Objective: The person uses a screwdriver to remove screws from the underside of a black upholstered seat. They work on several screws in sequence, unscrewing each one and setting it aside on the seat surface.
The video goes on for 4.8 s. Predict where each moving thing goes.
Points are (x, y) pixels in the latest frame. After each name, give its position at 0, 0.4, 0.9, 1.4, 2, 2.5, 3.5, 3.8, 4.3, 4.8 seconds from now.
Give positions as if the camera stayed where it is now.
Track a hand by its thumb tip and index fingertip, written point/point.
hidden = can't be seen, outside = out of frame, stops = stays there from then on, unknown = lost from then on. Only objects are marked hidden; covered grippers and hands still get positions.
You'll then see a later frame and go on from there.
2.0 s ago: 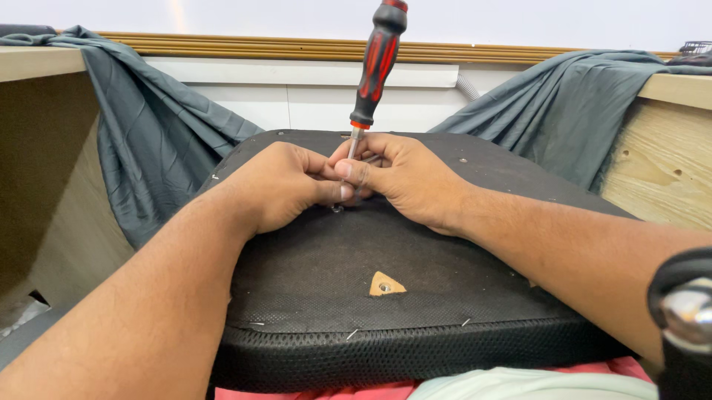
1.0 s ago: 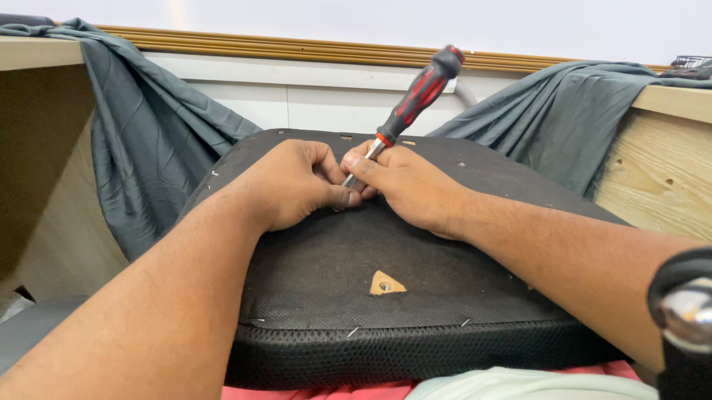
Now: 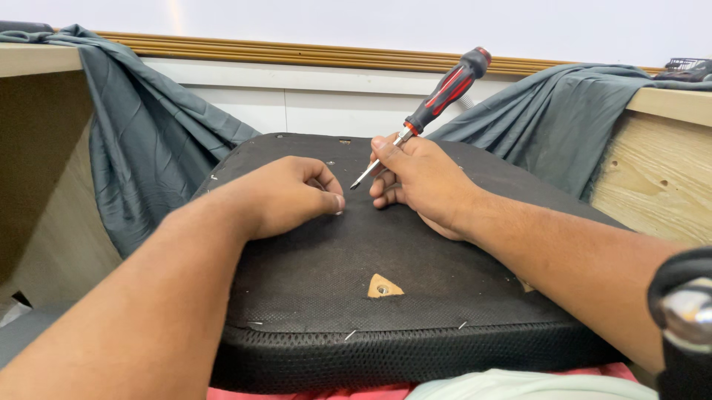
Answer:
red and black screwdriver: (428, 111) (430, 113) (431, 112) (492, 108) (528, 120) (507, 106) (505, 100) stops
left hand: (344, 207)/(332, 205) (349, 208)/(328, 205) (341, 201)/(323, 207) (445, 191)/(414, 190) (496, 209)/(465, 189) (483, 209)/(465, 197) (506, 204)/(478, 191) (505, 209)/(479, 195) (503, 208)/(493, 202) (505, 206)/(488, 200)
right hand: (379, 138)/(375, 165) (379, 141)/(376, 168) (380, 141)/(377, 168) (454, 135)/(449, 157) (496, 130)/(485, 148) (480, 136)/(477, 153) (482, 144)/(473, 160) (493, 122)/(471, 144) (524, 97)/(491, 122) (522, 98)/(488, 125)

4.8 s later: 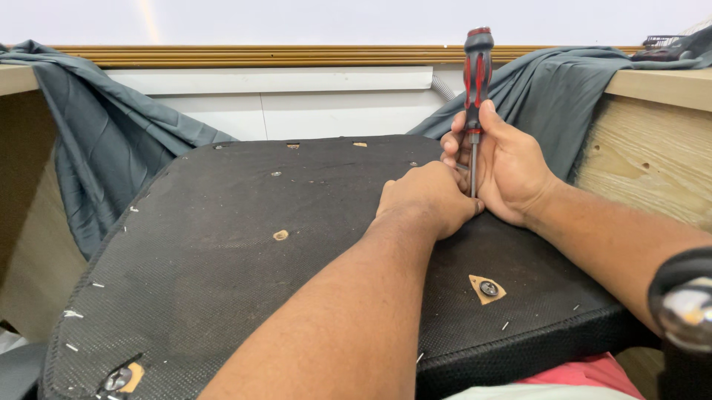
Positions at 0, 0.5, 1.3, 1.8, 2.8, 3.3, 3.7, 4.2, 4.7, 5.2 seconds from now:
red and black screwdriver: (475, 100) (467, 106) (500, 97) (470, 103) (468, 100) (490, 99) (507, 104) (473, 105) (479, 103) (477, 99)
left hand: (483, 208)/(466, 202) (480, 210)/(459, 190) (485, 206)/(471, 198) (482, 205)/(467, 194) (480, 198)/(466, 192) (485, 191)/(464, 183) (488, 204)/(465, 193) (482, 211)/(470, 196) (468, 205)/(456, 193) (478, 206)/(465, 198)
right hand: (491, 100)/(460, 128) (492, 88)/(453, 127) (461, 118)/(456, 144) (450, 129)/(441, 151) (460, 137)/(464, 157) (459, 136)/(466, 157) (457, 136)/(456, 155) (452, 132)/(446, 155) stops

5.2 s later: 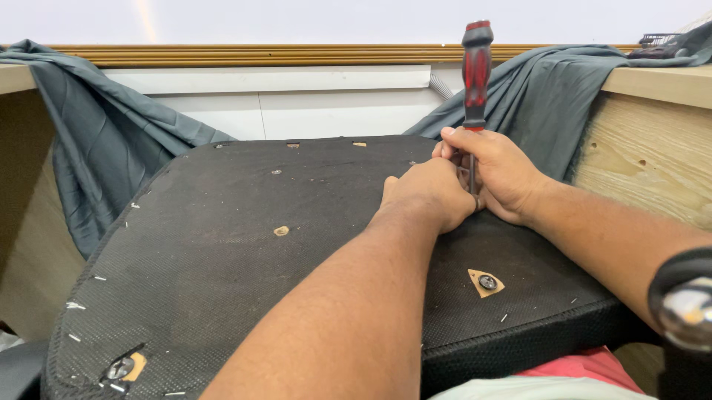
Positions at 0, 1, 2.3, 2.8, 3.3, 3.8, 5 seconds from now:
red and black screwdriver: (475, 97) (464, 100) (487, 96) (498, 98) (498, 99) (496, 98) (492, 102)
left hand: (476, 203)/(463, 195) (472, 199)/(467, 192) (463, 198)/(466, 172) (486, 215)/(486, 188) (472, 218)/(471, 205) (468, 201)/(467, 195) (481, 191)/(464, 203)
right hand: (450, 129)/(446, 155) (451, 132)/(450, 152) (469, 118)/(472, 142) (476, 117)/(476, 141) stops

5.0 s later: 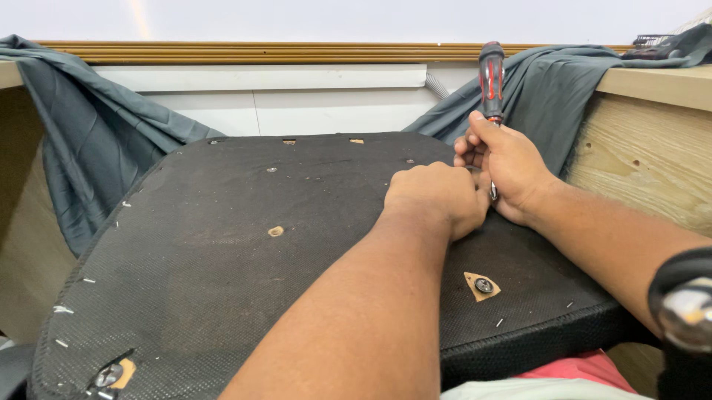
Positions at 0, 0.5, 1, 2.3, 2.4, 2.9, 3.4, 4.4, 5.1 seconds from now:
red and black screwdriver: (492, 100) (494, 100) (484, 102) (494, 100) (503, 97) (500, 88) (455, 100) (470, 95) (473, 98)
left hand: (480, 189)/(463, 202) (472, 177)/(453, 176) (421, 195)/(403, 171) (479, 187)/(467, 192) (480, 190)/(469, 192) (479, 210)/(463, 203) (472, 198)/(457, 190) (466, 203)/(453, 201) (470, 200)/(458, 203)
right hand: (477, 114)/(476, 141) (479, 113)/(475, 140) (468, 116)/(470, 143) (480, 110)/(471, 140) (485, 107)/(475, 137) (477, 107)/(469, 149) (453, 140)/(447, 165) (460, 148)/(460, 161) (459, 153)/(466, 161)

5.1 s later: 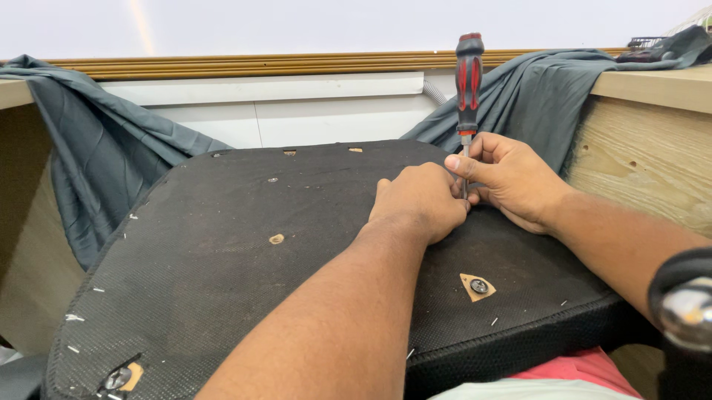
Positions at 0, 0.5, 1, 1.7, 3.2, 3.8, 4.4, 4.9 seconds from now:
left hand: (467, 204)/(456, 207) (453, 205)/(448, 207) (439, 205)/(435, 202) (448, 204)/(425, 193) (435, 205)/(425, 194) stops
right hand: (456, 157)/(463, 165) (460, 157)/(448, 166) (455, 162)/(451, 163) (458, 165)/(455, 159) (461, 173)/(448, 161) (457, 176)/(448, 167) (456, 171)/(454, 163) (459, 172)/(446, 160)

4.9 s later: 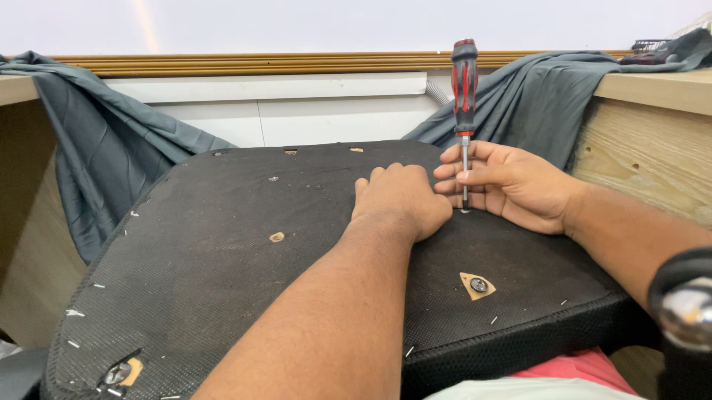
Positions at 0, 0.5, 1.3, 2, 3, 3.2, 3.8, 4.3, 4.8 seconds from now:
red and black screwdriver: (465, 107) (468, 105) (462, 104) (451, 109) (467, 106) (469, 106) (462, 107) (457, 107) (455, 106)

